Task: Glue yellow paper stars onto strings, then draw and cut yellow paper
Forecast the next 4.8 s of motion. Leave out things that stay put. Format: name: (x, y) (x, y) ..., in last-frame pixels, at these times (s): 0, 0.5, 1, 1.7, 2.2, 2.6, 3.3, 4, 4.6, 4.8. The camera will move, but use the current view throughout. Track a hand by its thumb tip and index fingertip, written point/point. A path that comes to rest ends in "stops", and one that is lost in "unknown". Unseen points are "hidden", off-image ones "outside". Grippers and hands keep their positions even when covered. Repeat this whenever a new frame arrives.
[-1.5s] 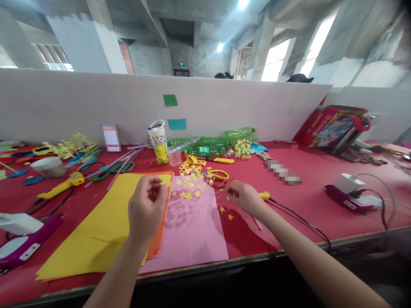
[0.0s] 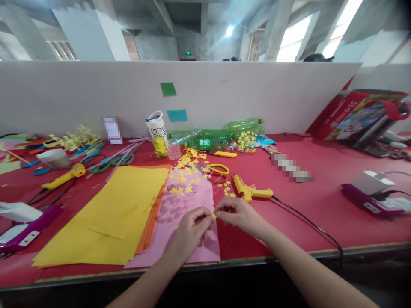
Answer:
yellow hot glue gun: (246, 189) (246, 189) (241, 190) (222, 204) (232, 206) (225, 215) (226, 216) (225, 215) (241, 181) (239, 181)
small yellow paper star: (214, 216) (213, 213) (203, 210) (204, 215) (195, 203) (185, 197) (185, 199) (185, 199) (199, 212) (203, 217)
left hand: (212, 217)/(212, 225) (213, 212)/(212, 222) (200, 212)/(199, 222) (201, 217)/(201, 223) (194, 206)/(193, 213) (185, 200)/(185, 204) (186, 200)/(186, 206) (185, 204)/(188, 206) (199, 214)/(193, 222) (201, 219)/(200, 223)
right hand: (218, 214)/(216, 217) (213, 213)/(215, 218) (256, 197)/(246, 190) (208, 214)/(213, 209) (217, 214)/(216, 208) (220, 231)/(220, 223) (220, 229)/(216, 219) (215, 222)/(216, 221) (255, 187)/(245, 183) (247, 185)/(239, 178)

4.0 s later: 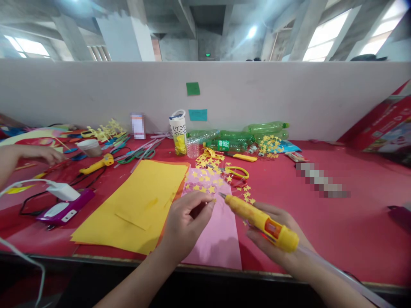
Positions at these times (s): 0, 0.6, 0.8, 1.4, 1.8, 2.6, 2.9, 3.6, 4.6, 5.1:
yellow hot glue gun: (261, 222) (263, 187) stops
small yellow paper star: (211, 199) (225, 215) (229, 221) (228, 221) (222, 216) (213, 207) (213, 207) (211, 206) (208, 206) (214, 202)
left hand: (212, 204)/(215, 207) (227, 217)/(221, 224) (228, 222)/(227, 227) (221, 221)/(219, 227) (207, 209)/(206, 202) (213, 210)/(213, 204) (213, 209)/(213, 206) (212, 205)/(210, 204) (204, 207)/(202, 204) (215, 205)/(215, 205)
right hand: (244, 228)/(245, 228) (279, 196)/(267, 190) (272, 192)/(263, 183) (236, 221)/(232, 225) (222, 218)/(218, 218) (220, 210)/(219, 211) (219, 208)/(220, 211) (218, 208)/(217, 206) (250, 192)/(253, 200) (226, 210)/(224, 205)

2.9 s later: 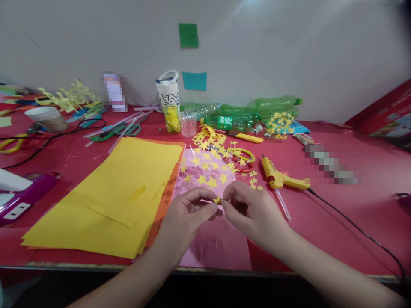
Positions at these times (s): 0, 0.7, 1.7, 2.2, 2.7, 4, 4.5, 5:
left hand: (220, 205)/(219, 200) (219, 200)/(215, 197) (207, 201)/(202, 195) (221, 199)/(220, 198) (225, 205)/(229, 200) (223, 205)/(228, 204) (223, 204)/(226, 202) (221, 202)/(224, 201)
right hand: (226, 203)/(228, 206) (225, 203)/(223, 201) (266, 182)/(268, 191) (236, 205)/(232, 199) (230, 202)/(226, 199) (228, 205)/(228, 204) (235, 209)/(229, 196) (233, 214)/(223, 198)

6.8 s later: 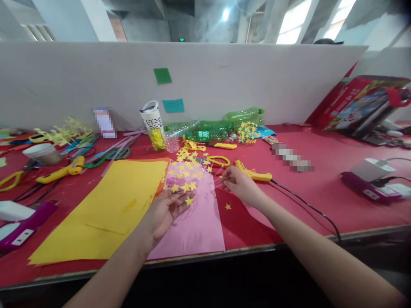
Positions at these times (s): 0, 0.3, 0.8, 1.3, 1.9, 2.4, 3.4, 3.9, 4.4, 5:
yellow hot glue gun: (247, 173) (247, 173) (247, 173) (247, 173) (247, 173) (244, 171) (246, 194) (245, 194) (245, 194) (252, 165)
small yellow paper star: (228, 207) (228, 207) (225, 204) (221, 200) (222, 202) (221, 194) (197, 175) (196, 175) (196, 176) (207, 186)
left hand: (182, 202)/(177, 193) (181, 203)/(179, 197) (222, 232)/(221, 230) (228, 203)/(229, 212) (230, 205)/(228, 215) (224, 197)/(227, 209) (195, 179)/(200, 189) (196, 179)/(201, 188) (195, 180)/(201, 187) (205, 190)/(207, 205)
right hand: (228, 182)/(221, 178) (232, 207)/(233, 210) (232, 202)/(233, 207) (228, 210)/(228, 214) (229, 202)/(228, 207) (256, 178)/(249, 172) (238, 205)/(234, 211) (237, 203)/(236, 212) (237, 202)/(238, 213) (251, 174)/(248, 170)

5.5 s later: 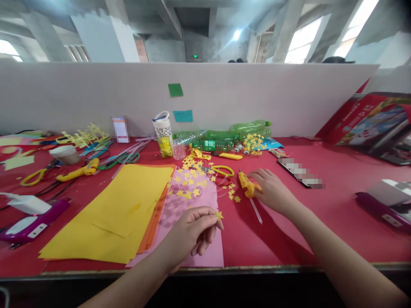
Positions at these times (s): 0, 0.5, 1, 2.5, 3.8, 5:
small yellow paper star: (219, 216) (216, 219) hidden (205, 206) (203, 204) (204, 203)
left hand: (218, 215)/(222, 229) (213, 221)/(214, 234) (194, 210)/(196, 205) (201, 207)/(204, 207) (199, 205)/(202, 205) (201, 206)/(204, 203)
right hand: (256, 190)/(246, 182) (221, 216)/(217, 219) (220, 204)/(216, 208) (212, 208)/(212, 210) (214, 206)/(208, 203) (210, 205)/(210, 199)

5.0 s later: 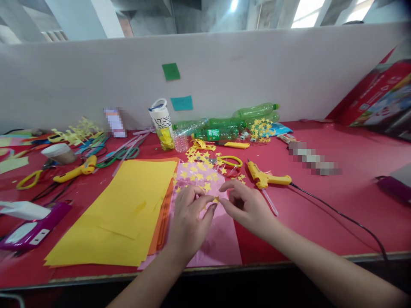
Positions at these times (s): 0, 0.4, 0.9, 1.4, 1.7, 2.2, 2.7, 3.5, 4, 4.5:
yellow hot glue gun: (262, 177) (262, 177) (262, 177) (262, 177) (262, 177) (262, 177) (262, 177) (262, 177) (262, 167) (252, 209)
small yellow paper star: hidden hidden hidden hidden hidden hidden (229, 217) (232, 220) (206, 202) (198, 192)
left hand: (212, 203)/(216, 200) (207, 207)/(207, 196) (194, 202)/(191, 218) (193, 206)/(192, 213) (199, 211)/(205, 203) (232, 236)/(239, 234) (230, 217)/(233, 234) (235, 222)/(232, 234) (205, 204)/(204, 219) (194, 196)/(196, 206)
right hand: (224, 202)/(222, 195) (233, 198)/(228, 197) (236, 196)/(233, 200) (261, 181)/(257, 181) (247, 189)/(248, 191) (249, 187)/(248, 190) (240, 229)/(231, 229) (258, 190)/(253, 189) (271, 178)/(265, 169) (241, 222)/(237, 208)

